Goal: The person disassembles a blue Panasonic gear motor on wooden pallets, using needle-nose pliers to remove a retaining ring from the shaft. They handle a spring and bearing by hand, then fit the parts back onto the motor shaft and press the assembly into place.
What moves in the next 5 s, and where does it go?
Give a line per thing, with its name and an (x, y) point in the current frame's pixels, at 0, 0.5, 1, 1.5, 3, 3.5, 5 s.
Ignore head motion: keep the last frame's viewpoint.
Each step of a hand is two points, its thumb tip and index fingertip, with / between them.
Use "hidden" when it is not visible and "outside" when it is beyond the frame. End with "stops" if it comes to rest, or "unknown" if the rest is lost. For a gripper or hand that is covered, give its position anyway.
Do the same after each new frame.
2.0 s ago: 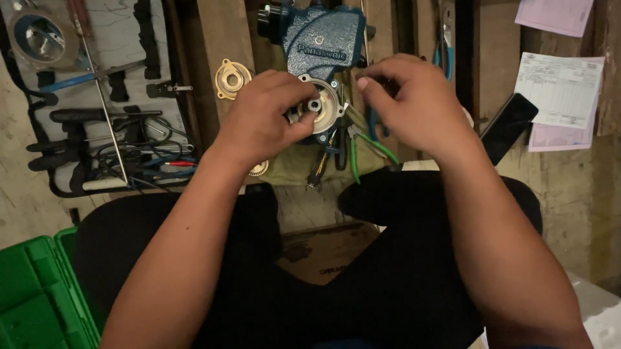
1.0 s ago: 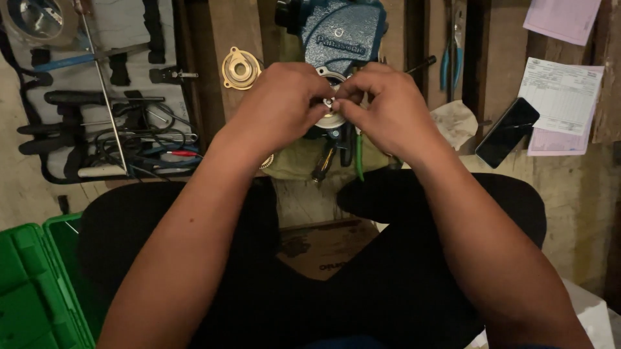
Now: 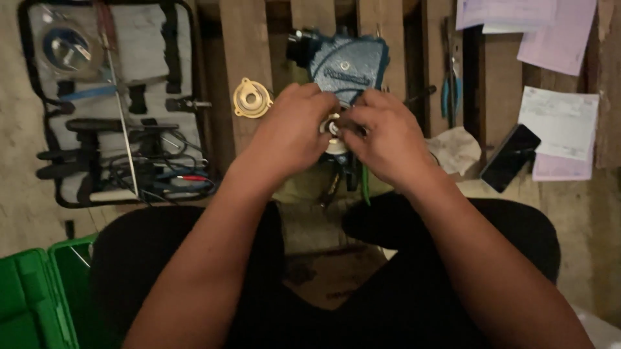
small metal retaining ring: (344, 66) (344, 66) (344, 66) (344, 66) (341, 64) hidden (338, 121)
left hand: (328, 138)/(333, 114) (326, 137)/(326, 139) (326, 145)/(321, 143) (324, 140)/(319, 137) (316, 92)/(308, 94) (319, 94)/(310, 99) (327, 122)/(324, 130)
right hand: (345, 130)/(343, 125) (341, 138)/(344, 132) (357, 139)/(347, 132) (359, 130)/(343, 126) (344, 64)/(353, 70) (346, 67)/(349, 68) (344, 124)/(338, 113)

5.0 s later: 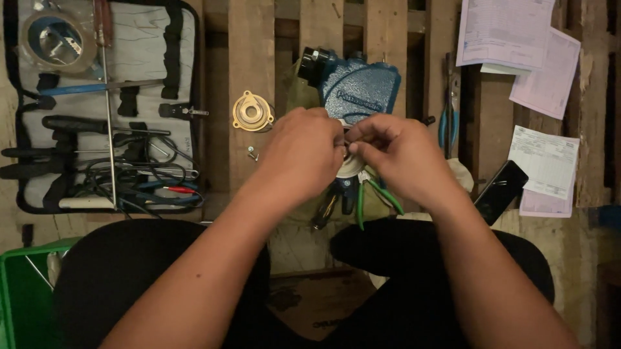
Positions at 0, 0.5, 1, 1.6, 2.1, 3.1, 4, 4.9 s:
green-handled needle-nose pliers: (369, 188) (369, 188) (369, 188) (369, 188) (373, 186) (459, 204) (489, 208) (492, 208)
small metal retaining ring: (347, 144) (347, 147) (348, 146) hidden hidden hidden (357, 142) (363, 144)
left hand: (337, 145)/(331, 152) (336, 149)/(332, 154) (341, 150)/(333, 155) (339, 146)/(334, 144) (348, 145)/(351, 138) (344, 158)/(358, 153) (351, 145)/(357, 137) (351, 149)/(358, 141)
right hand: (354, 148)/(348, 136) (356, 150)/(347, 138) (355, 153)/(349, 138) (360, 228)/(388, 199) (354, 222)/(382, 195) (459, 255)/(438, 247) (473, 242)/(414, 186) (488, 227)/(418, 188)

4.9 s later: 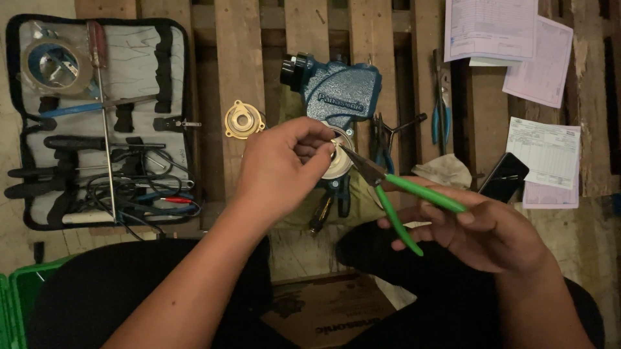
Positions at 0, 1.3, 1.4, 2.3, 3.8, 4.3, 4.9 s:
green-handled needle-nose pliers: (385, 184) (384, 182) (384, 182) (383, 182) (382, 185) (371, 172) (359, 153)
small metal retaining ring: (336, 142) (337, 142) (336, 141) (337, 143) (338, 153) (332, 155) (323, 145)
left hand: (328, 148)/(334, 140) (330, 149)/(334, 138) (330, 150)/(334, 138) (332, 151)/(337, 136) (328, 158)/(337, 148) (298, 149)/(311, 141) (315, 158)/(313, 150)
right hand: (459, 216)/(395, 182) (457, 218)/(391, 181) (458, 216)/(391, 181) (456, 215)/(394, 182) (448, 206)/(386, 191) (428, 164)/(403, 190) (433, 173)/(403, 158)

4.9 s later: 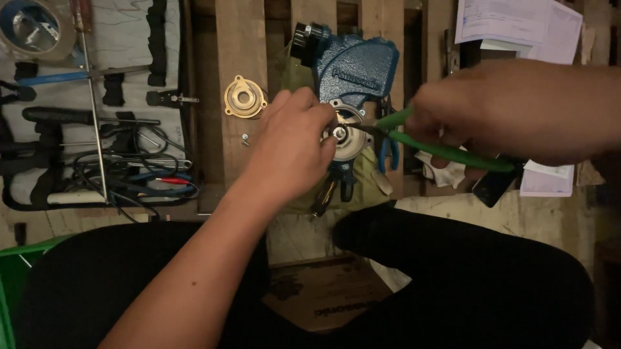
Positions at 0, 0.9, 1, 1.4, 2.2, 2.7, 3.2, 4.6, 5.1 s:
green-handled needle-nose pliers: (398, 130) (364, 131) (357, 130) (443, 154) (383, 135) (353, 125) hidden hidden (346, 126)
blue Panasonic gear motor: (352, 88) (352, 88) (352, 88) (352, 88) (352, 88) (348, 88) (342, 82) (330, 77) (340, 86)
left hand: (330, 138)/(328, 129) (337, 140)/(332, 128) (341, 140)/(330, 131) (333, 135)/(322, 136) (322, 139)/(322, 138) (337, 153)/(329, 132) (331, 144)/(333, 134) (326, 140)/(329, 134) (325, 139)/(338, 134)
right hand: (459, 156)/(427, 140) (431, 148)/(416, 136) (400, 140)/(418, 140) (333, 104)/(383, 146) (371, 120)/(405, 111) (347, 142)/(415, 153) (343, 123)/(406, 130) (310, 109)/(376, 143) (352, 132)/(393, 165)

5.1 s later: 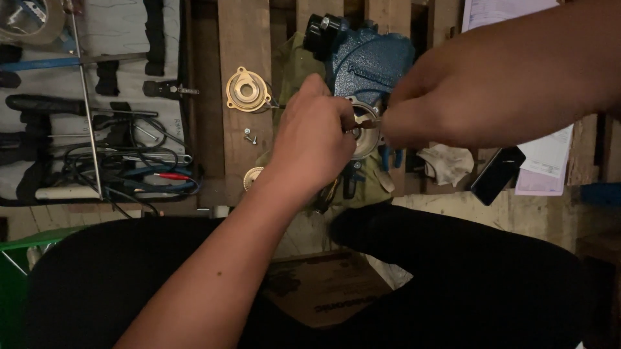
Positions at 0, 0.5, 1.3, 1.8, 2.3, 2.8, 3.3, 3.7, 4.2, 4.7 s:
green-handled needle-nose pliers: (371, 123) hidden hidden (388, 110) (394, 112) (390, 109) hidden hidden hidden hidden
blue Panasonic gear motor: (365, 81) (371, 70) stops
left hand: (339, 135)/(351, 130) (336, 137)/(347, 120) (332, 139)/(343, 133) (351, 144)/(330, 148) (338, 164)/(343, 171) (340, 161)/(341, 168) (365, 133)/(376, 82) (355, 129)/(368, 110) (373, 124)/(365, 108) (380, 122)/(380, 110)
right hand: (379, 130)/(417, 165) (368, 96)/(425, 147) (371, 98)/(396, 125) (359, 70)/(369, 106) (369, 78)/(386, 124) (364, 65)/(416, 132) (362, 76)/(426, 114) (351, 79)/(384, 118) (385, 92)/(407, 101) (379, 69)/(432, 118)

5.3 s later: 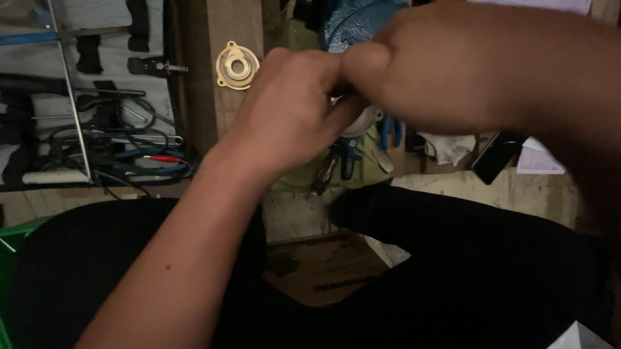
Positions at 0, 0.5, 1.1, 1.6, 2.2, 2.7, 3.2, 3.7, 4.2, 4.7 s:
green-handled needle-nose pliers: hidden hidden (376, 68) (403, 52) (486, 82) (484, 113) (476, 121) (478, 110) (477, 107) (381, 79)
blue Panasonic gear motor: (351, 29) (351, 29) (351, 29) (351, 29) (351, 29) (351, 29) (351, 29) (351, 29) (436, 2) outside
left hand: (355, 101)/(349, 100) (357, 96)/(343, 96) (373, 75)/(378, 53) (379, 51)/(386, 3) (345, 116)/(330, 120) (348, 112)/(344, 98) (333, 108)/(351, 116) (333, 105)/(345, 110) (342, 88)/(321, 40) (346, 92)/(339, 61)
right hand: (360, 56)/(417, 94) (317, 33)/(424, 100) (397, 73)/(410, 65) outside/(473, 40) (601, 71)/(594, 33) (567, 115)/(563, 118) (559, 124)/(563, 136) (564, 109)/(551, 117) (509, 103)/(495, 102) (377, 106)/(384, 113)

